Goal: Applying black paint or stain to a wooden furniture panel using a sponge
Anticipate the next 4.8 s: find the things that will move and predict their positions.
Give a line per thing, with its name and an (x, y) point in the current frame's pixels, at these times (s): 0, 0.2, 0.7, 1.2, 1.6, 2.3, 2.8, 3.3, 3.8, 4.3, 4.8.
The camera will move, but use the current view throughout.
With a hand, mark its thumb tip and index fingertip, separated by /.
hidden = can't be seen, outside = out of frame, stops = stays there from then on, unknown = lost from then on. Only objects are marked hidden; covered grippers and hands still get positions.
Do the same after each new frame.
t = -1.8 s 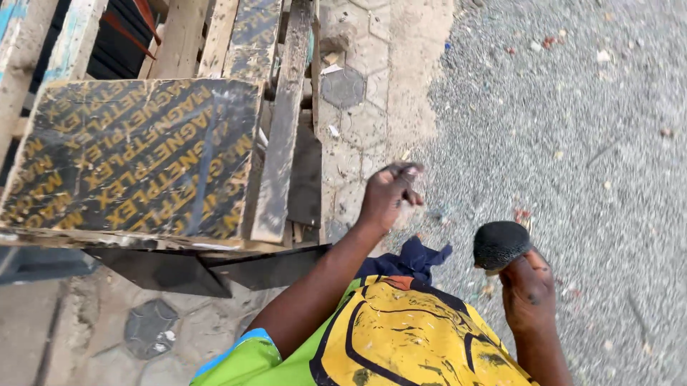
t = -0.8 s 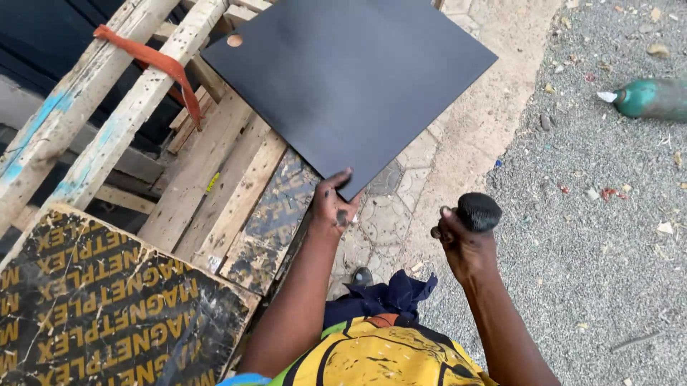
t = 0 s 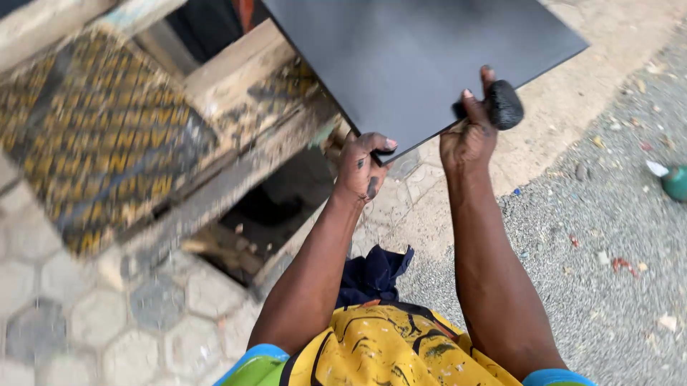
black-stained sponge: (503, 105) (518, 178) outside outside outside outside outside outside outside outside outside
black wooden panel with two hinge holes: (419, 59) (434, 172) outside outside outside outside outside outside outside outside outside
left hand: (391, 144)/(378, 149) (394, 250)/(366, 258) outside outside outside outside outside outside outside outside outside
right hand: (461, 95)/(488, 72) (465, 173)/(484, 151) outside outside outside outside outside outside outside outside outside

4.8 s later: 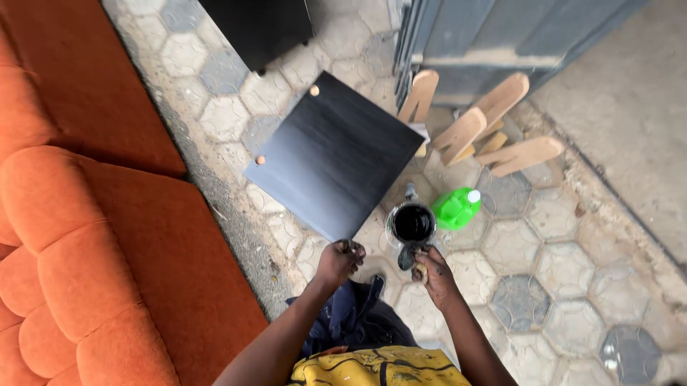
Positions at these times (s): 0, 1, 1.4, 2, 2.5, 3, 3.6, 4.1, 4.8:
black-stained sponge: (409, 256) (387, 281) (303, 316) (276, 359) (379, 340) (411, 236) (412, 225) (411, 232) (407, 235)
left hand: (362, 252)/(361, 253) (293, 275)/(299, 274) (208, 274)/(218, 267) (212, 304)/(223, 298) (282, 289)/(293, 283) (379, 248)/(383, 251) (390, 226)/(388, 228) (387, 226)/(386, 230) (378, 226)/(388, 229)
right hand: (417, 255)/(415, 249) (398, 286)/(402, 273) (305, 326)/(317, 313) (279, 369)/(289, 360) (384, 350)/(392, 339) (412, 235)/(416, 234) (413, 224)/(415, 225) (414, 228)/(416, 227) (411, 229)/(409, 231)

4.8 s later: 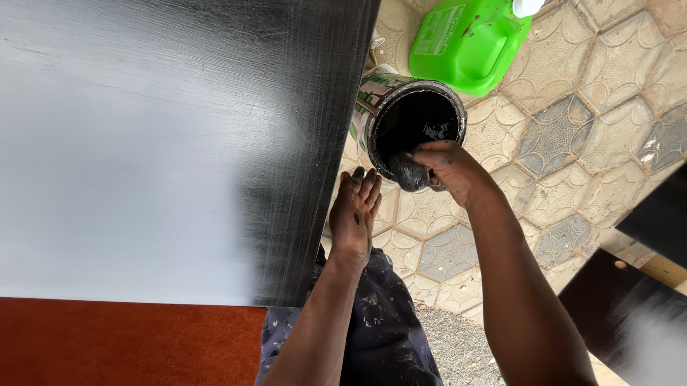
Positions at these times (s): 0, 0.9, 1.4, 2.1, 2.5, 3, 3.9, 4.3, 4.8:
black-stained sponge: (408, 172) (411, 149) (410, 177) (405, 155) (418, 184) (402, 167) (322, 243) (311, 276) (315, 286)
left hand: (344, 176)/(363, 165) (342, 179)/(365, 168) (340, 178)/(367, 166) (342, 179)/(367, 167) (341, 179)/(366, 167) (360, 189)/(361, 176) (249, 25)/(238, 112) (255, 42)/(231, 53) (257, 31)/(237, 70)
right hand: (413, 157)/(410, 159) (421, 158)/(426, 143) (416, 166)/(412, 169) (409, 153)/(408, 150) (418, 161)/(412, 168) (412, 163)/(407, 161) (327, 247)/(328, 240) (322, 274)/(322, 276) (313, 275)/(317, 283)

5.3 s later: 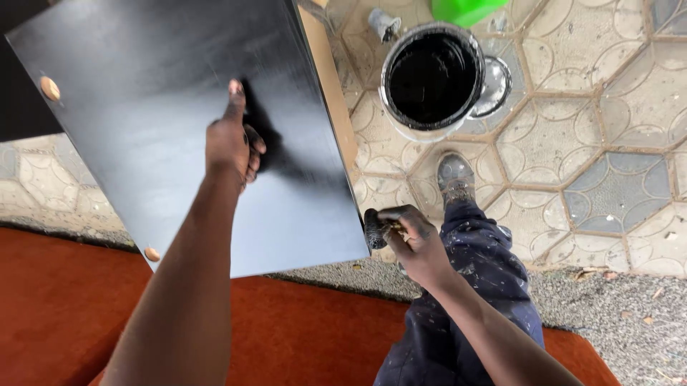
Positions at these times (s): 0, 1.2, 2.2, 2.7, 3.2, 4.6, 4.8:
black-stained sponge: (377, 228) outside (413, 240) (345, 120) outside (397, 189) (378, 135)
left hand: (232, 75)/(267, 141) (248, 85)/(251, 141) (233, 78)/(253, 136) (232, 72)/(255, 136) (220, 71)/(232, 134) (223, 85)/(249, 137) (227, 82)/(255, 135)
right hand: (391, 225)/(381, 210) outside (415, 244)/(410, 227) (367, 129)/(335, 131) outside (404, 187)/(403, 181) (385, 130)/(378, 114)

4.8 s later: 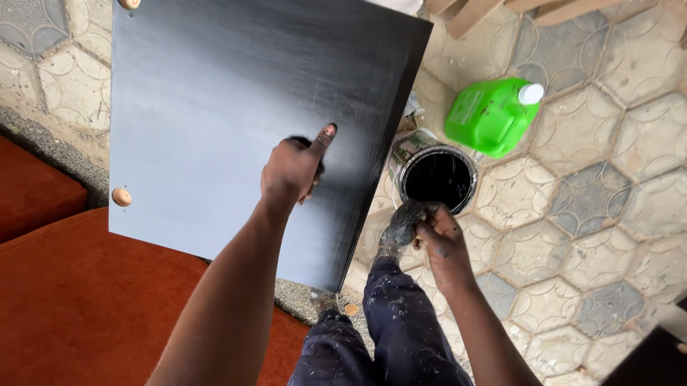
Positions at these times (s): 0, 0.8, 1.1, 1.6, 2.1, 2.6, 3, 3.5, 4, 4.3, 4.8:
black-stained sponge: (406, 222) (418, 21) (445, 1) outside outside outside (424, 30) (466, 27) outside outside (298, 81)
black wooden panel with two hinge holes: (258, 134) (258, 134) (258, 134) (258, 134) (258, 134) (258, 134) (258, 134) (258, 134) (258, 134) (258, 134) (227, 109)
left hand: (333, 129)/(322, 172) (329, 140)/(325, 160) (278, 95)/(239, 105) (272, 88)/(255, 101) (277, 91)/(261, 98) (275, 86)/(238, 104) (276, 84)/(243, 99) (277, 80)/(251, 101) (262, 81)/(250, 99) (282, 102)/(276, 109) (250, 74)/(259, 87)
right hand: (413, 222)/(414, 208) (426, 23)/outside outside outside outside outside (411, 18)/(406, 28) (474, 21)/(479, 1) outside outside (304, 74)/(310, 60)

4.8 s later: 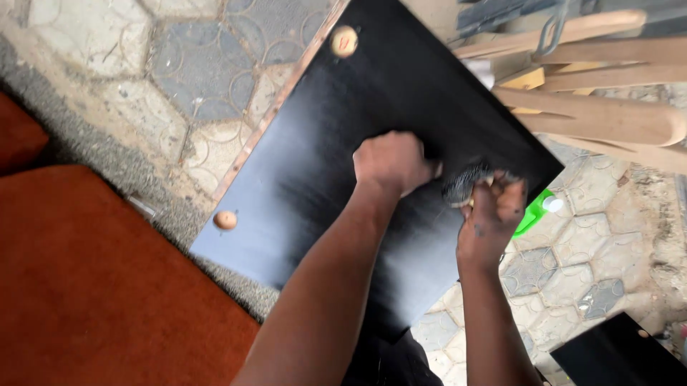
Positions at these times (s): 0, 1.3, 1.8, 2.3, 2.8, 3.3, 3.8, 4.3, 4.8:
black-stained sponge: (466, 186) (442, 344) (455, 338) (470, 325) (455, 242) (452, 232) (449, 250) (453, 276) (458, 262)
black wooden panel with two hinge holes: (370, 172) (352, 180) (360, 193) (343, 201) (353, 209) (361, 215) (361, 212) (367, 215) (367, 215)
left hand: (427, 163)/(412, 165) (324, 284)/(321, 285) (375, 308)/(375, 293) (389, 320)/(393, 319) (447, 337)/(433, 323) (456, 306)/(434, 283) (448, 278)/(432, 262) (434, 259)/(439, 262) (420, 263)/(436, 265)
right hand: (476, 184)/(489, 177) (451, 345)/(455, 336) (463, 335)/(466, 325) (473, 330)/(479, 323) (458, 243)/(462, 240) (451, 232)/(455, 235) (455, 246)/(453, 242) (451, 274)/(451, 270) (463, 265)/(462, 258)

